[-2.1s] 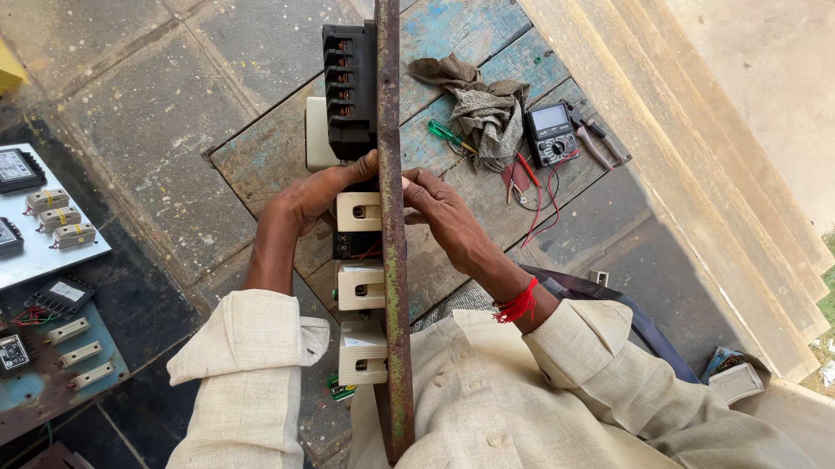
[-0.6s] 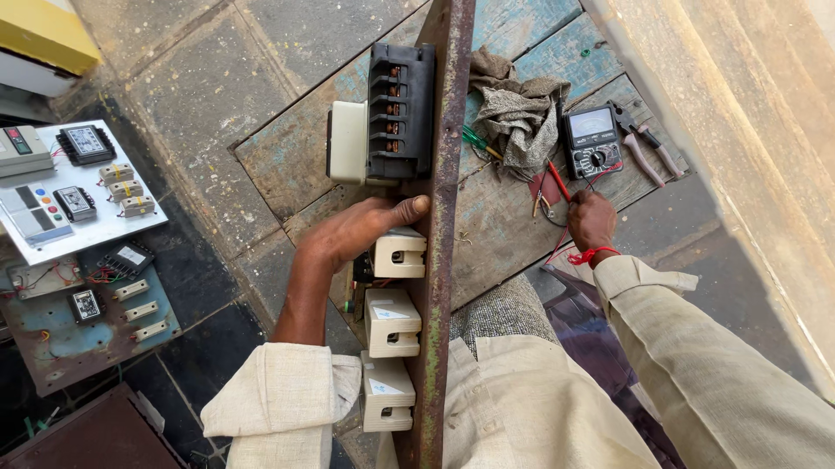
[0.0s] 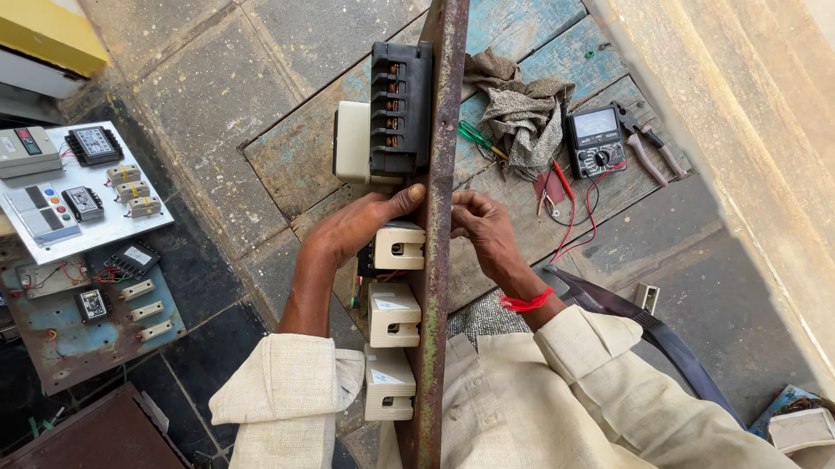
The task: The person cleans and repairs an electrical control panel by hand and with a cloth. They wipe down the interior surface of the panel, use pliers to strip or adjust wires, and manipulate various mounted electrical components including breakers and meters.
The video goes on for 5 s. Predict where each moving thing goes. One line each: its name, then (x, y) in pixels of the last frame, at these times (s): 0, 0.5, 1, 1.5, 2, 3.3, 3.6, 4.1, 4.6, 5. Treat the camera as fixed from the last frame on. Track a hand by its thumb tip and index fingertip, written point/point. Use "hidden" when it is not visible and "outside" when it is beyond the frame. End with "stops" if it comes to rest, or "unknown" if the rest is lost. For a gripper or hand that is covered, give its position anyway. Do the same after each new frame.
left hand: (418, 195)/(418, 210) (413, 188)/(414, 206) (408, 190)/(405, 202) (399, 183)/(404, 203) stops
right hand: (454, 207)/(451, 205) (424, 215)/(419, 215) (428, 210)/(421, 217) (421, 210)/(417, 210) (421, 214)/(421, 221) (421, 210)/(414, 213) (413, 215)/(413, 216) (416, 220)/(415, 203) (410, 210)/(411, 219) (408, 215)/(412, 212)

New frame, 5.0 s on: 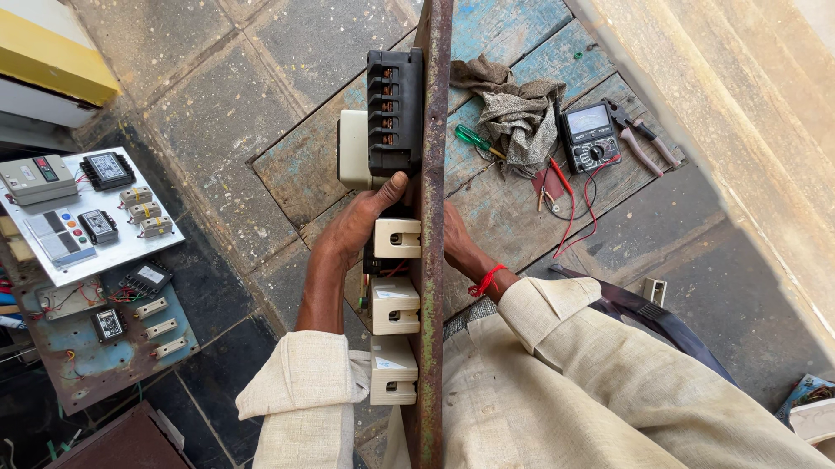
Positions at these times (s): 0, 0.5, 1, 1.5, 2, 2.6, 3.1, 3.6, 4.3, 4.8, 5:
left hand: (397, 181)/(407, 205) (396, 179)/(407, 201) (395, 177)/(409, 203) (394, 174)/(408, 204) (395, 173)/(406, 196) (399, 175)/(408, 197) (424, 190)/(425, 185) (412, 190)/(410, 192) (411, 191)/(407, 192) stops
right hand: (409, 214)/(414, 212) (417, 215)/(417, 215) (416, 219)/(419, 202) (416, 216)/(418, 194) (417, 210)/(416, 200) (418, 217)/(419, 201) (425, 209)/(427, 208) (425, 204)/(418, 196) (419, 190)/(413, 205) (416, 201)/(412, 201) (419, 190)/(417, 207)

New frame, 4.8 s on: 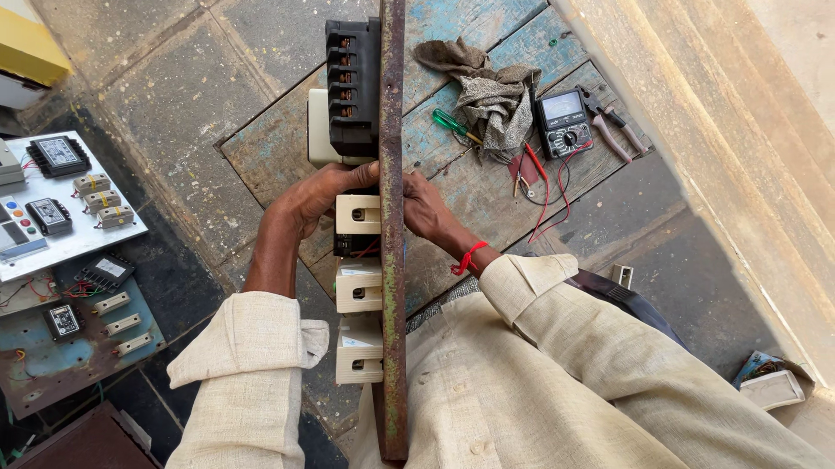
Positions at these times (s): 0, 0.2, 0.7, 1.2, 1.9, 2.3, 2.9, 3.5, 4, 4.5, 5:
rusty metal electrical control panel: (386, 202) (382, 200) (389, 199) (388, 201) (386, 200) (375, 200) (392, 193) (373, 226) (452, 269) (418, 305) (421, 325)
left hand: (376, 178)/(374, 179) (375, 175)/(370, 178) (377, 175)/(383, 184) (379, 173)/(380, 178) (376, 174)/(375, 173) (343, 161)/(363, 156) (429, 273)/(374, 211) (382, 264)/(352, 245) (413, 316)/(407, 317) (431, 262)/(419, 258) (414, 293)/(393, 309)
right hand: (385, 190)/(381, 191) (388, 180)/(387, 198) (393, 190)/(388, 193) (388, 191)/(388, 178) (388, 180)/(382, 192) (419, 140)/(406, 184) (385, 171)/(399, 204) (369, 205)/(385, 235) (437, 240)/(428, 258) (456, 233)/(431, 251) (446, 307)/(415, 281)

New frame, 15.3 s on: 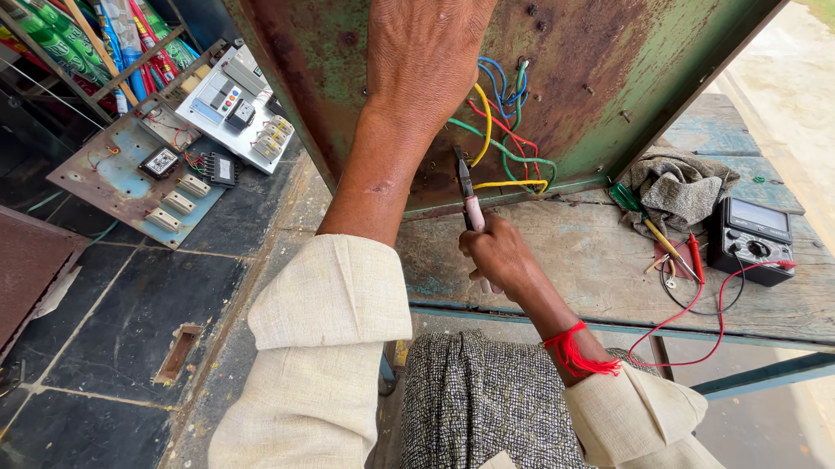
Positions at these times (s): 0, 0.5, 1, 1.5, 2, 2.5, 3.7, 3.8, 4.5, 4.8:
rusty metal electrical control panel: hidden hidden (497, 87) (489, 95) (490, 97) (488, 101) (489, 113) stops
right hand: (465, 239)/(472, 239) (492, 224)/(450, 218) (468, 240)/(474, 241) (467, 240)/(479, 239) (486, 227)/(448, 221) (467, 245)/(478, 243) (471, 243)/(491, 228) (468, 244)/(477, 230) (466, 248)/(468, 246) (463, 238)/(471, 237)

